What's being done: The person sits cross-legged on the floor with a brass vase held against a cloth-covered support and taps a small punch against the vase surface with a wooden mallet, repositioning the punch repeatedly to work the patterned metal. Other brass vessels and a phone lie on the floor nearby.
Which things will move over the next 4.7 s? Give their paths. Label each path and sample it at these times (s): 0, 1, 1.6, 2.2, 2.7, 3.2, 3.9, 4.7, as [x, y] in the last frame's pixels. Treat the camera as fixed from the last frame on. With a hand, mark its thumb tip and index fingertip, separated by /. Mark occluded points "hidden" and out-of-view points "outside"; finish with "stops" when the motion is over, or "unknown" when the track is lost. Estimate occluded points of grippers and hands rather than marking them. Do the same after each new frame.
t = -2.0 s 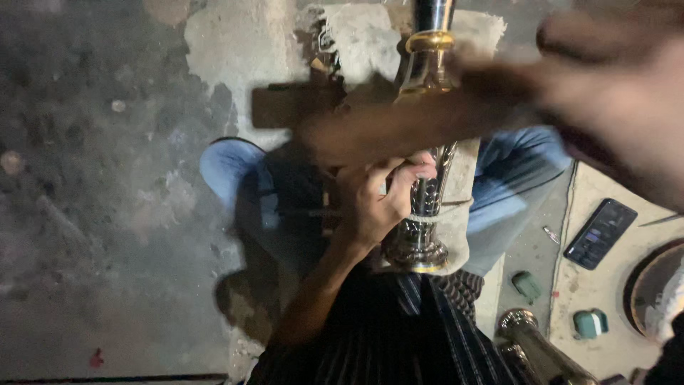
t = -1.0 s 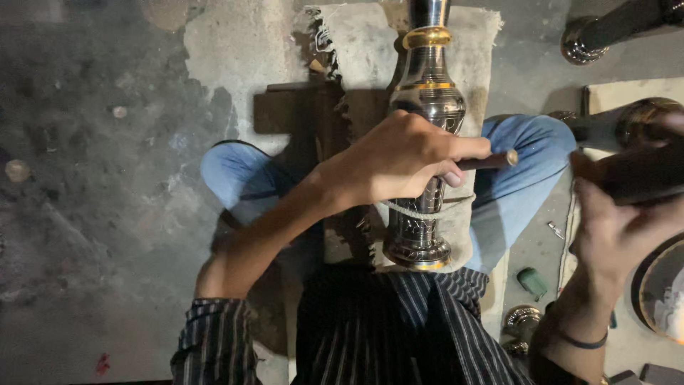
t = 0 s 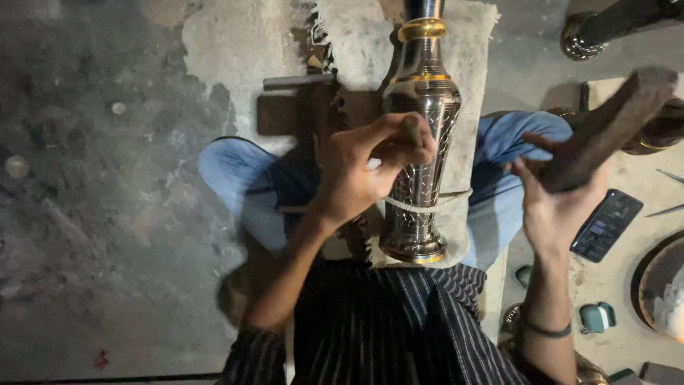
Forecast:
wooden mallet stick: [609, 128] [499, 110] [558, 103] [627, 150] [605, 212] [576, 183] [619, 214] [613, 100]
small metal punch: [413, 134] hidden [468, 132] [492, 156] [490, 178] [504, 170] [503, 177] [425, 128]
left hand: [425, 154]/[426, 130] [428, 142]/[440, 135] [459, 143]/[472, 127] [466, 164]/[507, 139] [466, 174]/[519, 168] [474, 176]/[526, 156] [474, 173]/[534, 162] [433, 140]/[433, 124]
right hand: [523, 168]/[560, 146] [561, 137]/[517, 48] [546, 141]/[567, 60] [550, 180]/[602, 150] [524, 195]/[608, 175] [507, 198]/[556, 181] [548, 208]/[587, 200] [530, 139]/[560, 101]

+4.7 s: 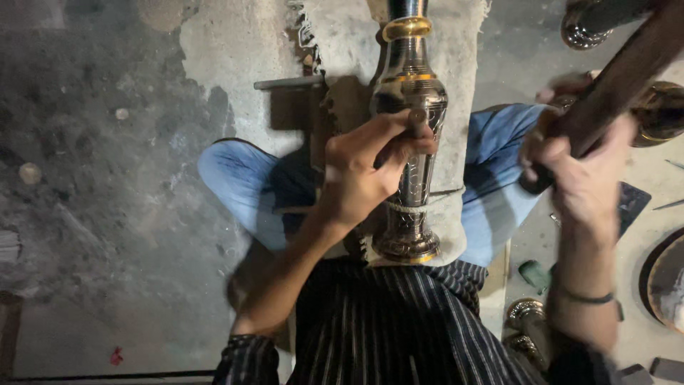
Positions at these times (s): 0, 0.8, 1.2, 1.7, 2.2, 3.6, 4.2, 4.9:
wooden mallet stick: [611, 91] [515, 86] [624, 75] [589, 141] [586, 180] [529, 171] [576, 181] [559, 118]
small metal punch: [417, 126] [452, 125] [473, 124] [478, 137] [480, 163] [482, 137] [491, 162] [483, 137]
left hand: [425, 138]/[425, 122] [444, 145]/[458, 115] [448, 140]/[472, 112] [435, 142]/[486, 124] [449, 158]/[480, 154] [464, 157]/[497, 126] [475, 159]/[534, 141] [446, 140]/[498, 114]
right hand: [526, 134]/[557, 93] [554, 118]/[525, 27] [565, 117]/[579, 106] [525, 157]/[573, 122] [514, 170]/[607, 139] [489, 170]/[514, 146] [527, 177]/[550, 176] [551, 132]/[591, 81]

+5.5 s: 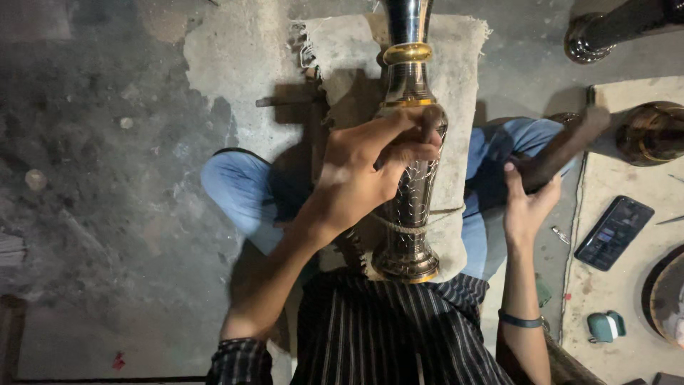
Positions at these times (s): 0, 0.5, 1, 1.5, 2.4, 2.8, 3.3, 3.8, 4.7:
wooden mallet stick: [559, 152] [635, 59] [459, 94] [634, 58] [575, 159] [602, 186] [617, 163] [518, 81] [586, 167]
small metal punch: [430, 126] [418, 137] [427, 134] [446, 134] [489, 147] [492, 167] [491, 144] [457, 118] [507, 167]
left hand: [427, 146]/[434, 124] [414, 148]/[419, 131] [410, 149]/[429, 118] [422, 142]/[443, 130] [471, 149]/[502, 141] [468, 161]/[514, 155] [453, 137]/[501, 123] [438, 127]/[463, 99] [475, 167]/[537, 145]
right hand: [509, 147]/[523, 146] [520, 114]/[575, 38] [541, 103]/[511, 39] [538, 103]/[596, 22] [508, 179]/[529, 167] [544, 180]/[570, 174] [573, 152]/[632, 128] [565, 137]/[559, 60] [525, 186]/[565, 178]

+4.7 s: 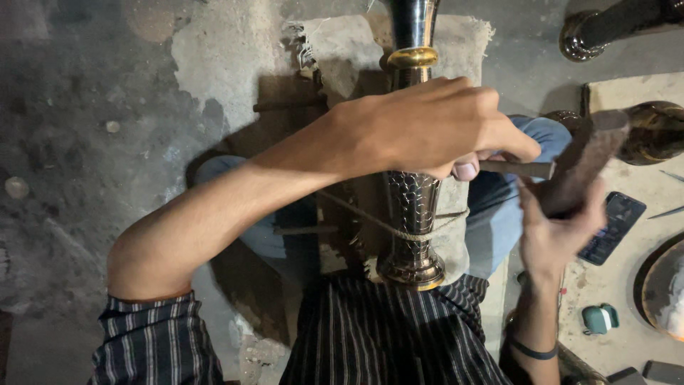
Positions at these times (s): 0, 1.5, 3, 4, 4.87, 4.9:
wooden mallet stick: [582, 166] [578, 42] [568, 92] [574, 34] [543, 165] [551, 165]
small metal punch: [508, 168] [434, 124] [414, 120] [442, 109] [499, 150] [502, 156]
left hand: [475, 168]/[538, 146] [434, 144]/[434, 123] [421, 123]/[421, 109] [433, 129]/[442, 117] [466, 141]/[535, 128] [466, 139]/[548, 131]
right hand: [522, 185]/[562, 177] [581, 105]/[605, 15] [533, 135]/[573, 104] [570, 96]/outside [495, 182]/[524, 168] [498, 182]/[528, 168]

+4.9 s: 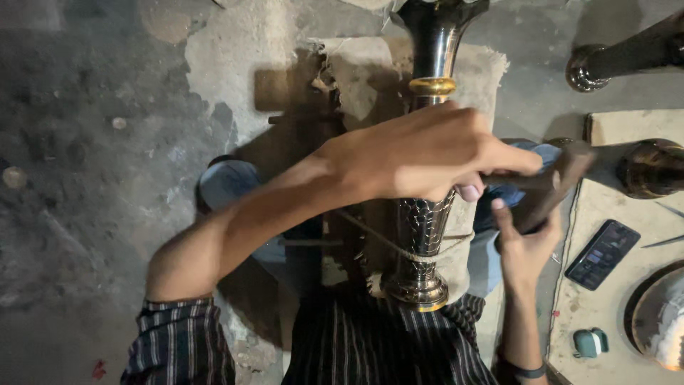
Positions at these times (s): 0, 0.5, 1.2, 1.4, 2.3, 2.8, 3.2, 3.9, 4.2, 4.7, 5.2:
wooden mallet stick: [550, 189] [593, 227] [608, 139] [558, 109] [474, 130] [560, 164] [583, 23] [424, 119] [475, 97] [532, 156] [558, 152]
small metal punch: [508, 181] [521, 207] [498, 154] [464, 143] [415, 146] [389, 147] [390, 156] [421, 147] [437, 142] [359, 146] [367, 121]
left hand: [473, 161]/[554, 161] [494, 195]/[553, 192] [448, 155]/[496, 139] [434, 153]/[472, 123] [420, 155]/[421, 147] [414, 161]/[400, 157] [410, 155]/[403, 154] [423, 151]/[425, 156] [438, 153]/[442, 143] [380, 159]/[373, 157] [396, 144]/[383, 127]
right hand: [498, 202]/[528, 190] [570, 211]/[647, 204] [603, 173]/[642, 124] [609, 154]/[609, 83] [534, 111]/[520, 55] [518, 147]/[557, 133] [564, 83]/[602, 44] [530, 94]/[433, 31] [578, 115]/[564, 19] [499, 182]/[525, 175] [503, 179]/[527, 166]

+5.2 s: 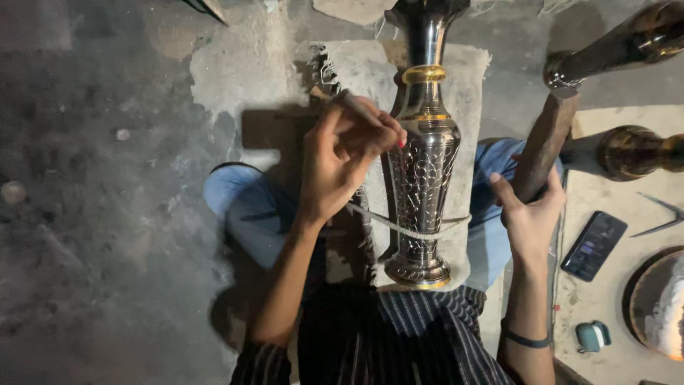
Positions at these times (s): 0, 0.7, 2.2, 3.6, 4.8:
wooden mallet stick: [543, 148] [620, 144] [429, 35] [565, 177] [639, 212]
small metal punch: [366, 115] [502, 159] [413, 129] [492, 183] [489, 192]
left hand: [393, 135]/[381, 121] [469, 159]/[510, 148] [418, 137]/[420, 138] [465, 175]/[516, 172] [456, 170]/[503, 176]
right hand: [494, 176]/[515, 163] [544, 176]/[575, 166] [534, 95]/[490, 17] [510, 207]/[538, 191] [615, 217]/[614, 194]

